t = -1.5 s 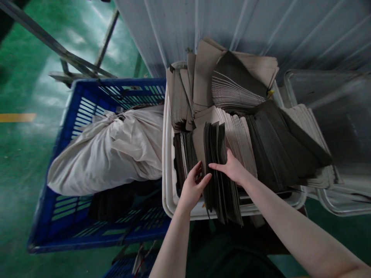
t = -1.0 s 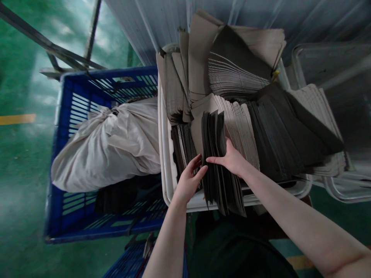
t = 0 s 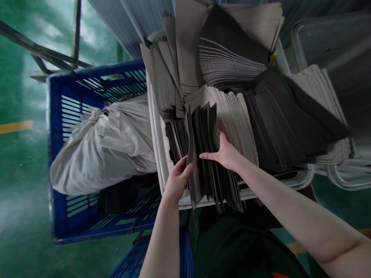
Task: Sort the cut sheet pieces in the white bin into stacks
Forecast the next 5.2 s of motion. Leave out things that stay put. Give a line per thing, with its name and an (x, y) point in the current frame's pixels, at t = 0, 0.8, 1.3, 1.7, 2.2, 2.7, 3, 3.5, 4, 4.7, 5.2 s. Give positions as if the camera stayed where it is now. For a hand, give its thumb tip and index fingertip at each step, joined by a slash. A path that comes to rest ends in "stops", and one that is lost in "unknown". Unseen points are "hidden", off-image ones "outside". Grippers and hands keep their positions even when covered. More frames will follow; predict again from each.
stack of dark grey cut sheets: (209, 156) (207, 156) (207, 155) (205, 154) (205, 154) (202, 155) (201, 154) (202, 154) (204, 153) stops
left hand: (193, 164)/(192, 155) (190, 165)/(185, 150) (203, 166)/(198, 160) (199, 165)/(199, 162) (200, 165)/(198, 162) (190, 166)/(192, 167) (189, 167)/(191, 166) (198, 164)/(198, 160) (199, 163)/(197, 164) (197, 163)/(196, 165) (201, 164)/(196, 160)

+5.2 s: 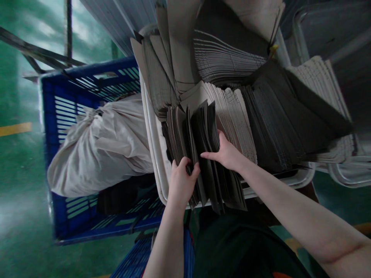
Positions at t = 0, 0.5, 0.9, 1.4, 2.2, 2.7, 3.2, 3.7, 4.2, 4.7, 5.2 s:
left hand: (197, 165)/(192, 161) (205, 166)/(200, 162) (199, 164)/(197, 164) (208, 166)/(196, 161) (203, 165)/(198, 162) (205, 164)/(197, 162) (203, 164)/(197, 162) (201, 164)/(196, 163) (201, 166)/(199, 153) (212, 164)/(200, 160) (210, 161)/(199, 162)
right hand: (204, 155)/(213, 130) (206, 152)/(215, 130) (208, 152)/(215, 130) (208, 152)/(215, 130) (208, 152)/(215, 130) (208, 152)/(215, 130) (208, 152)/(215, 130) (209, 152)/(215, 130) (208, 152)/(215, 130) (212, 142)/(215, 129) (208, 151)/(215, 130)

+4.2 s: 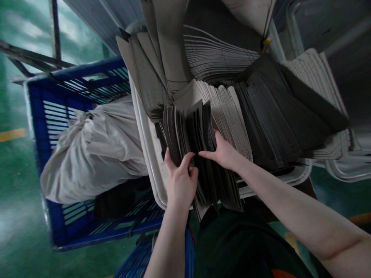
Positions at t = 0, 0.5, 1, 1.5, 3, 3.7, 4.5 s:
left hand: (194, 168)/(193, 155) (205, 166)/(194, 162) (203, 163)/(194, 164) (200, 162)/(192, 163) (196, 164)/(195, 151) (207, 161)/(196, 158) (205, 161)/(195, 159)
right hand: (201, 154)/(208, 130) (205, 143)/(208, 129) (201, 153)/(208, 131) (208, 147)/(209, 131) (206, 151)/(210, 131) (209, 146)/(207, 132) (209, 146)/(207, 132)

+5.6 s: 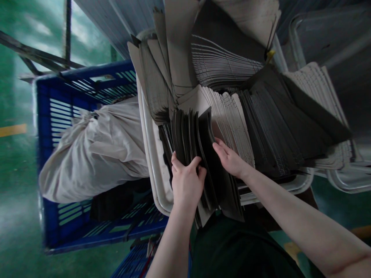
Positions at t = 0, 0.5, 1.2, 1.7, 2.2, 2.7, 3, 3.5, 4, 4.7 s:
stack of dark grey cut sheets: (202, 163) (202, 163) (202, 163) (202, 165) (201, 167) (190, 162) (189, 163) stops
left hand: (201, 166)/(200, 159) (211, 165)/(199, 159) (211, 164)/(199, 160) (203, 163)/(197, 159) (197, 165)/(198, 152) (204, 160)/(195, 156) (200, 160)/(195, 156) stops
right hand: (216, 144)/(209, 136) (218, 142)/(209, 137) (210, 151)/(209, 138) (213, 152)/(211, 139) (212, 152)/(208, 148) (207, 151)/(198, 153) (221, 134)/(219, 122) (215, 132)/(217, 124) (217, 133)/(216, 123) (205, 127)/(208, 128)

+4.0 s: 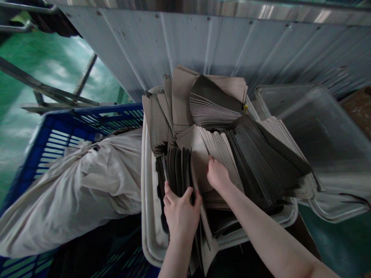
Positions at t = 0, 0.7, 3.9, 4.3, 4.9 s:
stack of dark grey cut sheets: (185, 195) (185, 194) (194, 195) (194, 193) (195, 207)
left hand: (197, 193)/(192, 190) (196, 193)/(192, 190) (185, 219)/(183, 209) (184, 201)/(179, 199) (177, 220)/(172, 196)
right hand: (211, 166)/(210, 157) (201, 160)/(203, 161) (192, 183)/(199, 182) (192, 183)/(200, 176) (214, 189)/(203, 195)

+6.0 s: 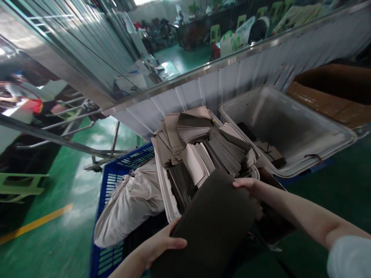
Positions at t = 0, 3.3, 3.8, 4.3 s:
stack of dark grey cut sheets: (209, 228) (211, 159) stops
right hand: (230, 184)/(227, 191) (234, 161)/(236, 141) (232, 157)/(230, 140) unknown

